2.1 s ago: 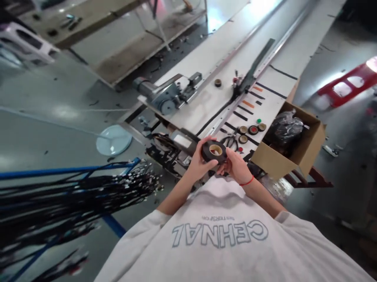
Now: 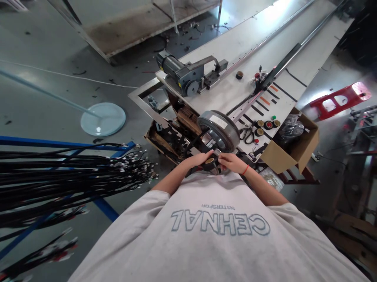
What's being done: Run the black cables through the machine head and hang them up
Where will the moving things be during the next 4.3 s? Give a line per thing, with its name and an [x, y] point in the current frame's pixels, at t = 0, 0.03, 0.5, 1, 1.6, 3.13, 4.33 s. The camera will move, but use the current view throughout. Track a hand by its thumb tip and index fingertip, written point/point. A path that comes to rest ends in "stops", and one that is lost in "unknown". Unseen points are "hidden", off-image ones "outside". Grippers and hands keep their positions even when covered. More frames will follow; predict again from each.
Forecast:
left hand: [213, 151]/[209, 161] [211, 150]/[210, 160] [218, 151]/[219, 152] unknown
right hand: [217, 161]/[222, 165] [217, 161]/[222, 164] [220, 152]/[222, 158] [208, 144]/[206, 141] [217, 151]/[213, 152] [209, 148]/[211, 147] [258, 137]/[267, 138]

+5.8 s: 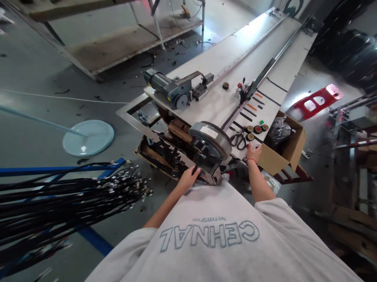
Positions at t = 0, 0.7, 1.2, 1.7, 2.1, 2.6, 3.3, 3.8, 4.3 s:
left hand: [200, 169]/[200, 172] [199, 169]/[201, 172] [190, 175]/[189, 180] [196, 162]/[196, 167] [196, 163]/[197, 168] [195, 150]/[197, 155] [203, 153]/[198, 152] [196, 143]/[192, 142] [191, 142]/[181, 133]
right hand: [250, 144]/[259, 145] [250, 144]/[259, 145] [249, 143]/[257, 145] [249, 143]/[256, 145] [240, 128]/[243, 126] unknown

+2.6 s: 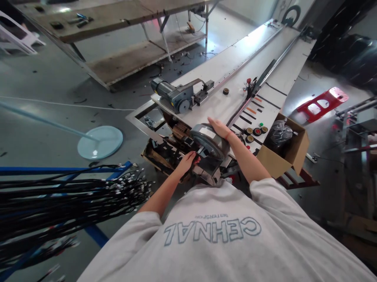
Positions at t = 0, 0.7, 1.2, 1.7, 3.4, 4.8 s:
black-handled scissors: [238, 141] [238, 141] [241, 145] hidden [235, 149] [235, 149]
long black cable: [234, 116] [232, 120] [226, 120] [229, 118] hidden [226, 120]
left hand: [197, 151]/[198, 157] [204, 154]/[199, 154] [197, 145]/[194, 144] [192, 144]/[184, 136] unknown

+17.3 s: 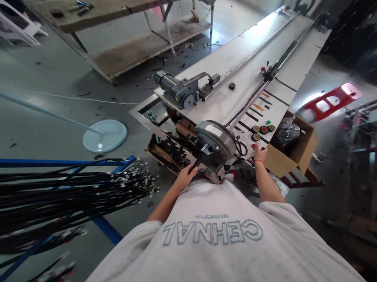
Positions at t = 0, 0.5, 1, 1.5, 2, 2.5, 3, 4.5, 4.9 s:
left hand: [198, 169]/[195, 174] [191, 178]/[190, 183] [190, 176]/[190, 179] [200, 164]/[198, 168] [193, 171]/[193, 173] [184, 177]/[181, 183] [197, 165]/[195, 171] [189, 176]/[188, 180] [198, 164]/[197, 167]

